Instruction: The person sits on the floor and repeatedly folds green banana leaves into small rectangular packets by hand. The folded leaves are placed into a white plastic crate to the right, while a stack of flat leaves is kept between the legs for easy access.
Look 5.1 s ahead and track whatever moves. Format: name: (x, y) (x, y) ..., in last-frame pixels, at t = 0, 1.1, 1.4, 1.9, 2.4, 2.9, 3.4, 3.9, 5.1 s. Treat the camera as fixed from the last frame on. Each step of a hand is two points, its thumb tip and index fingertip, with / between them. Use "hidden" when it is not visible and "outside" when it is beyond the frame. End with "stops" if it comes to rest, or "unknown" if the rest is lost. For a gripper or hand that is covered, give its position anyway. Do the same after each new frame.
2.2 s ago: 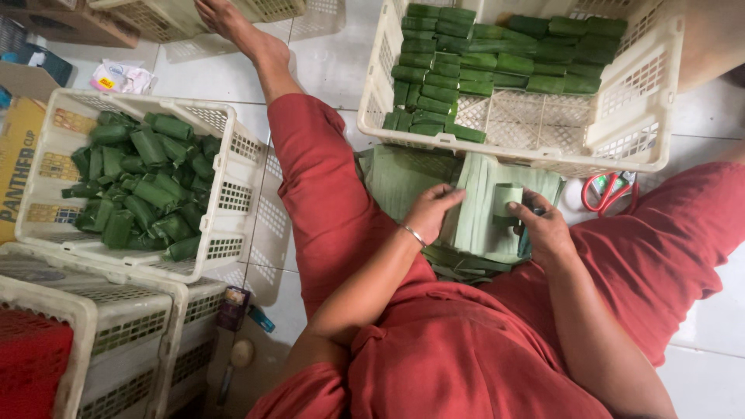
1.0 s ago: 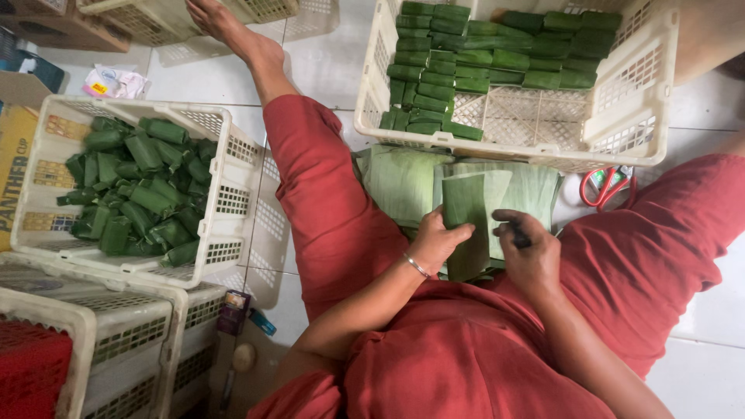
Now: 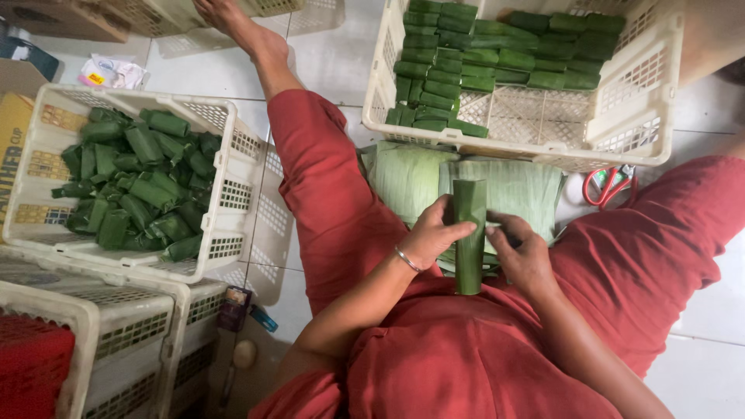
banana leaf wrapper: (469, 236) (470, 270) (470, 282) (473, 282) (471, 282) (448, 274) (437, 292) (440, 280) (470, 284)
teal stapler: hidden hidden hidden hidden hidden (486, 280) (481, 267) (495, 258) (510, 279)
left hand: (472, 226)/(471, 207) (466, 224)/(470, 219) (460, 240)/(468, 236) (476, 255)/(464, 232) (475, 237)/(475, 233) (464, 237)/(468, 241) (472, 261)/(467, 257) (463, 243)/(463, 250) (469, 256)/(477, 249)
right hand: (493, 231)/(494, 217) (487, 225)/(484, 226) (488, 245)/(483, 236) (487, 247)/(486, 242) (487, 239)/(486, 237) (483, 261)/(479, 242) (474, 277)/(489, 263) (479, 256)/(482, 228) (488, 254)/(488, 248)

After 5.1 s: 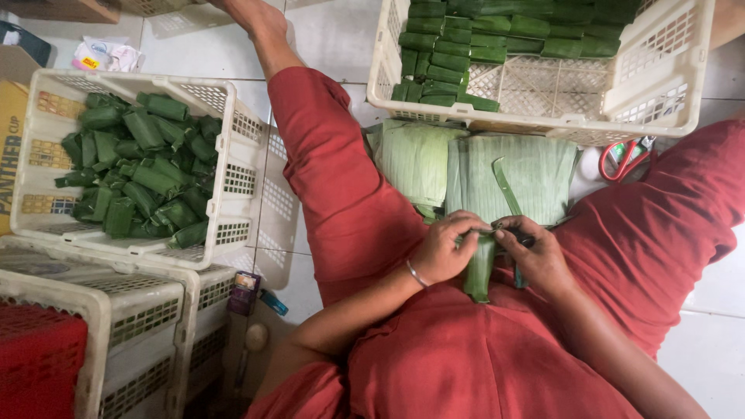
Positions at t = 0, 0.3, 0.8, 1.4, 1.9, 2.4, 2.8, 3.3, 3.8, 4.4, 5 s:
banana leaf wrapper: (480, 264) (475, 273) (478, 271) (473, 253) (458, 262) (446, 270) (407, 227) hidden hidden hidden hidden
teal stapler: (520, 258) (512, 256) (515, 255) (510, 264) (492, 256) (483, 253) (480, 215) (468, 194) (457, 176) (486, 220) (527, 195)
yellow-green banana leaf sheet: (416, 162) (416, 162) (416, 162) (416, 162) (416, 162) (416, 162) (416, 162) (416, 162) (424, 156) (450, 197) (481, 186)
left hand: (479, 236)/(487, 229) (475, 241)/(480, 237) (483, 249)/(473, 235) (470, 220)/(480, 228) (469, 235)/(469, 234) (476, 246)/(471, 244) (410, 200)/(416, 205) (290, 182)/(296, 166) (420, 199)/(430, 200) (435, 187)/(452, 179) (428, 162)/(397, 143)
right hand: (498, 233)/(497, 228) (489, 249)/(491, 235) (493, 245)/(492, 238) (503, 233)/(498, 228) (472, 268)/(488, 235) (475, 264)/(486, 245) (466, 220)/(467, 202) (415, 200)/(415, 187) (444, 174)/(449, 174) (473, 223)/(475, 208) (513, 193)/(523, 189)

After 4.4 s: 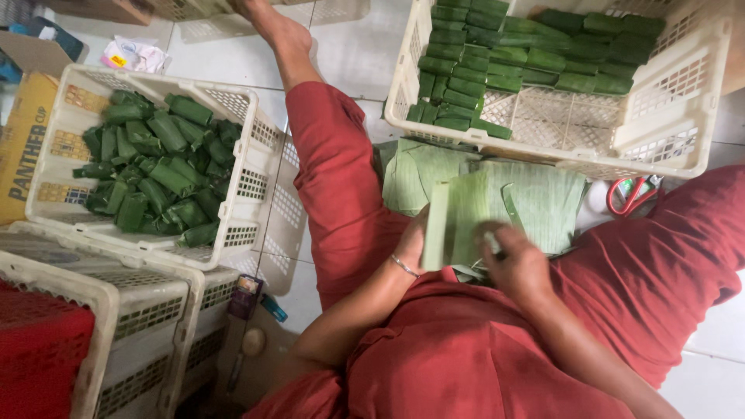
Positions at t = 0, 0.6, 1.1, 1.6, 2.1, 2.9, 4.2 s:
teal stapler: (492, 243) (533, 222) (532, 215) (530, 213) (545, 217) (543, 230) hidden
yellow-green banana leaf sheet: (459, 219) (488, 209) (486, 207) (485, 209) (498, 207) (497, 217) (482, 228)
left hand: (443, 207)/(460, 200) (437, 181)/(408, 160) (417, 163)/(414, 157) (455, 200)/(449, 193) (431, 185)/(432, 181) (484, 205)/(479, 206) (483, 226)/(481, 220)
right hand: (479, 246)/(482, 231) (520, 219)/(530, 215) (522, 217)/(529, 208) (514, 212)/(520, 213) (516, 213)/(526, 216) (522, 219)/(518, 207) (539, 96)/(547, 74)

